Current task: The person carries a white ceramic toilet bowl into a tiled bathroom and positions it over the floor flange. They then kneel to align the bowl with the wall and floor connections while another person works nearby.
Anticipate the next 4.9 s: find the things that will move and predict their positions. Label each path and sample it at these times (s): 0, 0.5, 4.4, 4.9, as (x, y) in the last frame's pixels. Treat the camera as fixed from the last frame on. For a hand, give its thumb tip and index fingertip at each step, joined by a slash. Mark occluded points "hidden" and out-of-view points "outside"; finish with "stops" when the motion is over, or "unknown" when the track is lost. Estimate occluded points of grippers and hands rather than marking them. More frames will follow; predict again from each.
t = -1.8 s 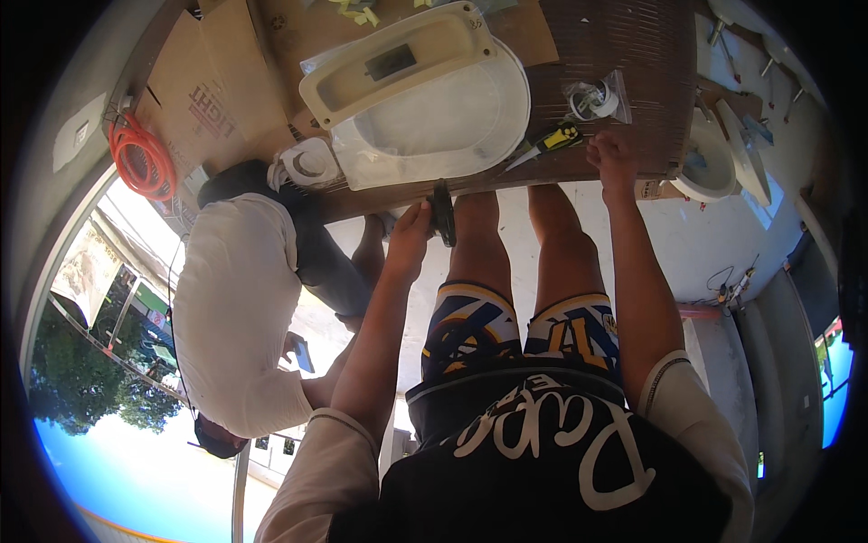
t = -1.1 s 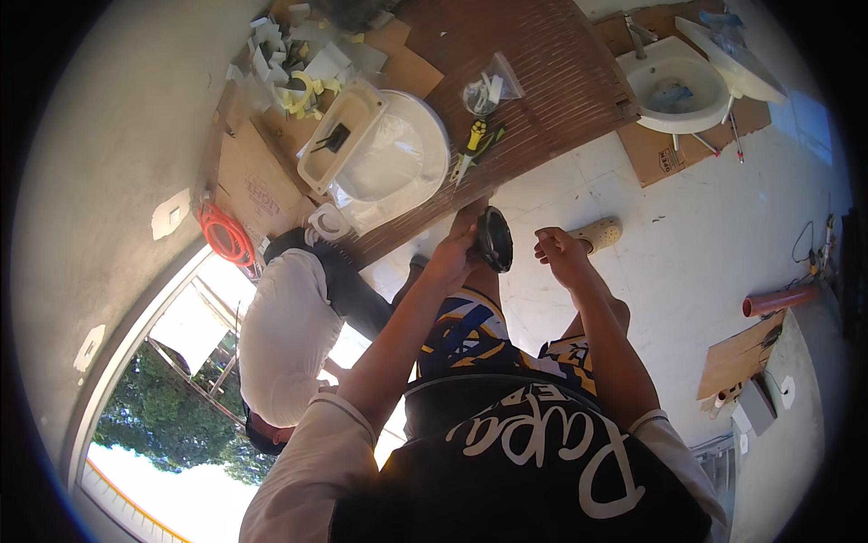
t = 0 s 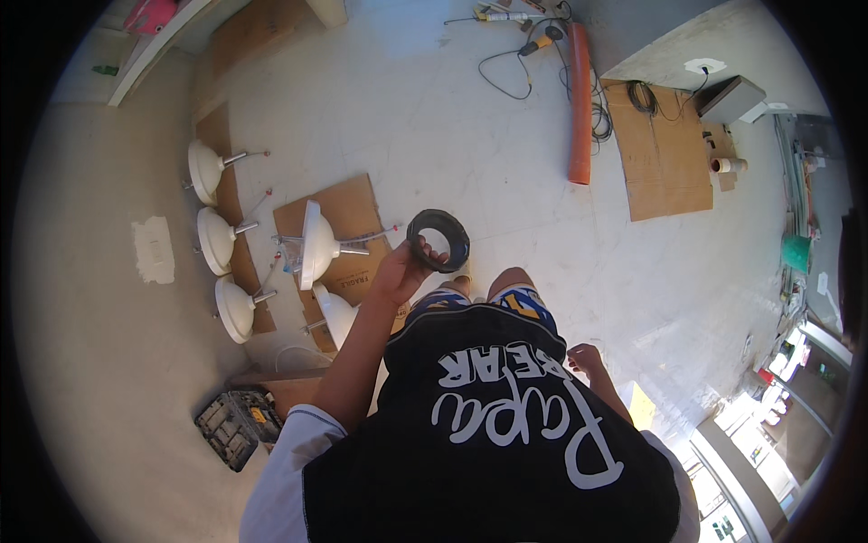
black rubber gasket ring: (438, 240) (428, 25) outside outside
left hand: (412, 235)/(421, 242) (398, 26)/(410, 25) outside outside
right hand: (567, 348)/(567, 351) (548, 165)/(550, 169) unknown

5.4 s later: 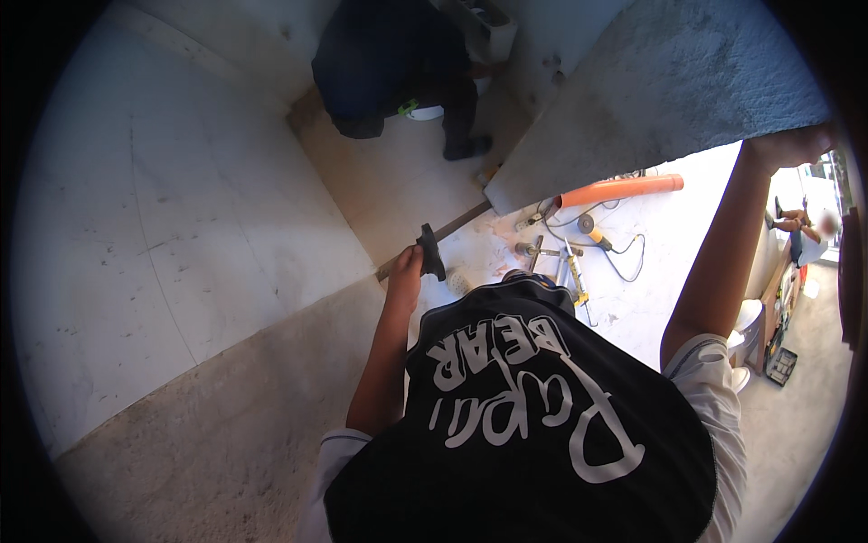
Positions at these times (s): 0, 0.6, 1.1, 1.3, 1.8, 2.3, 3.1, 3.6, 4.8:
black rubber gasket ring: (431, 252) (403, 214) (320, 149) (314, 130) (345, 68) (392, 89) (491, 163) (462, 160) (453, 147)
left hand: (417, 247)/(429, 250) (393, 211)/(402, 214) (311, 140)/(323, 146) (310, 124)/(314, 138) (329, 52)/(329, 59) (416, 106)/(422, 110) (391, 265)/(391, 272) (377, 225)/(385, 223) (393, 182)/(393, 185)

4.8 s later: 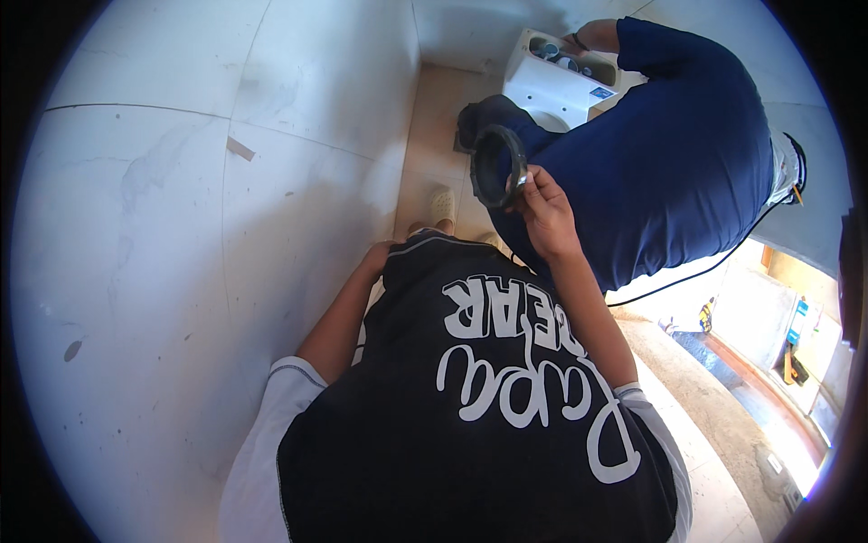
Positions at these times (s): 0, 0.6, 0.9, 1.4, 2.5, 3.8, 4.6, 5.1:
black rubber gasket ring: (498, 167) (477, 152) (466, 147) (452, 142) (425, 127) (384, 139) (383, 147) (382, 149)
left hand: (406, 252)/(406, 251) (398, 243)/(395, 250) (394, 240)/(389, 251) (386, 238)/(381, 250) (371, 238)/(366, 245) (360, 147)/(353, 138) (364, 149)/(362, 144) (354, 136)/(348, 133)
right hand: (530, 174)/(513, 176) (508, 159)/(493, 162) (500, 154)/(482, 159) (485, 146)/(468, 151) (458, 135)/(445, 130) (379, 158)/(393, 164) (376, 174)/(390, 175) (379, 172)/(394, 173)

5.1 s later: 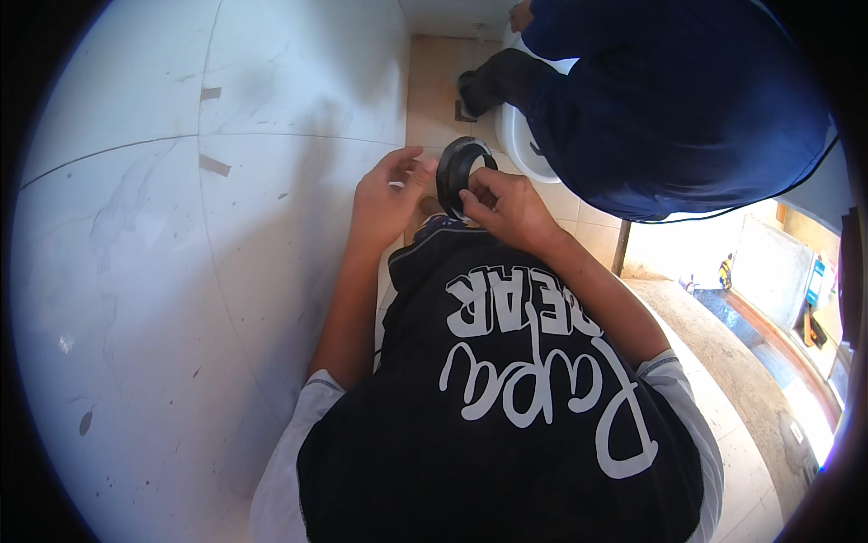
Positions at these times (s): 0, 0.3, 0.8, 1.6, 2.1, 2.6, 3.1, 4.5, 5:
black rubber gasket ring: (464, 174) (460, 181) (462, 185) (458, 186) (462, 185) (466, 184) (471, 181) (595, 150) (645, 188)
left hand: (436, 164)/(417, 153) (443, 174)/(432, 156) (445, 180)/(432, 164) (448, 183)/(437, 159) (448, 182)/(435, 157) (444, 178)/(429, 153) (439, 176)/(424, 155) (452, 215)/(438, 217) (447, 220)/(432, 221)
right hand: (465, 198)/(478, 197) (462, 209)/(474, 208) (462, 217)/(472, 209) (464, 217)/(476, 210) (470, 211)/(482, 204) (473, 205)/(482, 203) (476, 200)/(485, 199) (604, 165)/(600, 162) (647, 204)/(645, 203)

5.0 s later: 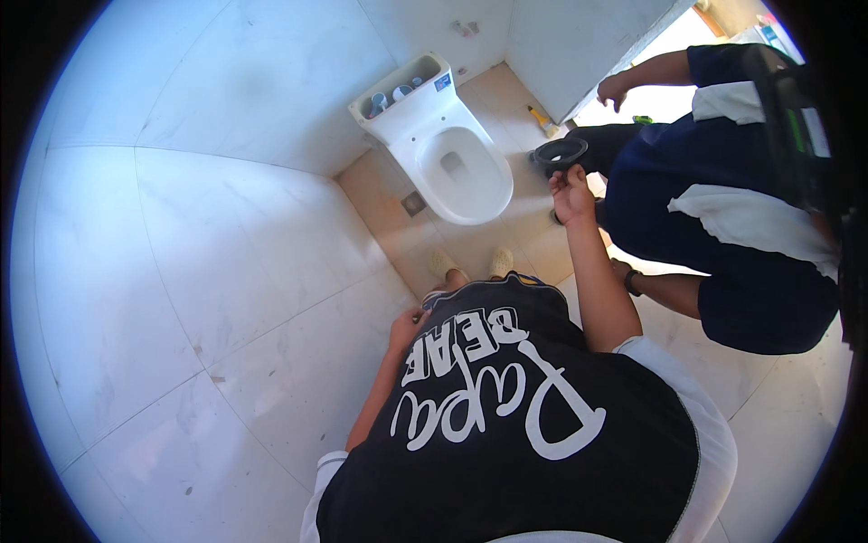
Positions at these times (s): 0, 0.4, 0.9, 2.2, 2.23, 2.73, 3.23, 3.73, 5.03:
black rubber gasket ring: (559, 153) (591, 158) (589, 166) (574, 177) (573, 177) (542, 223) (585, 267) (577, 320) (579, 193)
left hand: (427, 310)/(422, 316) (419, 303)/(413, 322) (411, 305)/(407, 318) (388, 333)/(388, 335) (388, 330)/(388, 334) (405, 321)/(400, 327) (350, 157)/(343, 156) (356, 121)/(340, 108) (401, 261)/(392, 272)
right hand: (572, 164)/(571, 165) (597, 172)/(597, 169) (594, 181)/(596, 179) (583, 189)/(583, 187) (583, 188)/(583, 186) (550, 224)/(546, 227) (589, 270)/(588, 277) (583, 323)/(583, 328) (585, 198)/(580, 199)

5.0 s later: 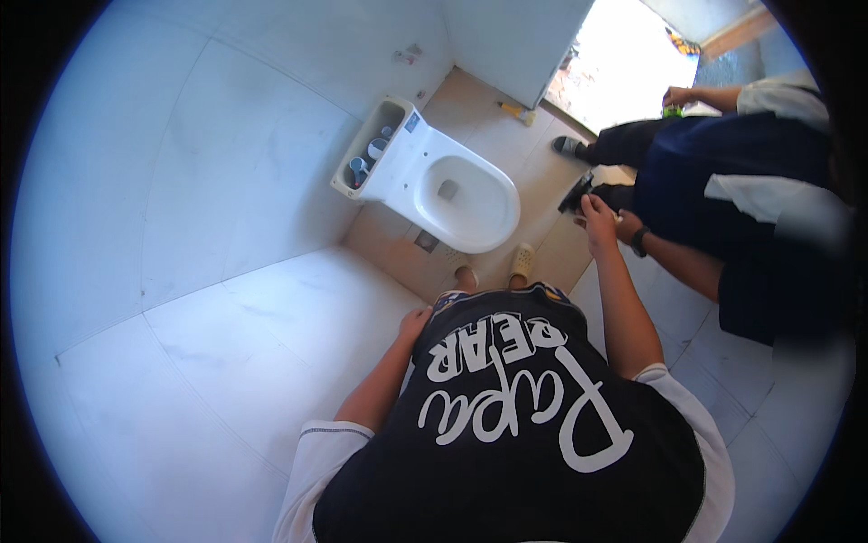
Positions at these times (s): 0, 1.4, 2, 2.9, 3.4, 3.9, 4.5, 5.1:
black rubber gasket ring: (576, 193) (599, 189) (609, 162) (585, 226) (587, 284) (591, 272) (595, 278) (605, 280)
left hand: (431, 306)/(426, 315) (456, 326)/(447, 332) (467, 327)/(458, 327) (474, 336)/(466, 341) (467, 315)/(463, 328) (448, 285)/(447, 295) (450, 278)/(447, 283) (452, 281)/(455, 290)
right hand: (584, 197)/(579, 197) (610, 195)/(606, 193) (622, 168)/(617, 165) (594, 221)/(588, 223) (588, 280)/(589, 280) (594, 268)/(591, 271) (600, 280)/(599, 283) (610, 282)/(610, 284)

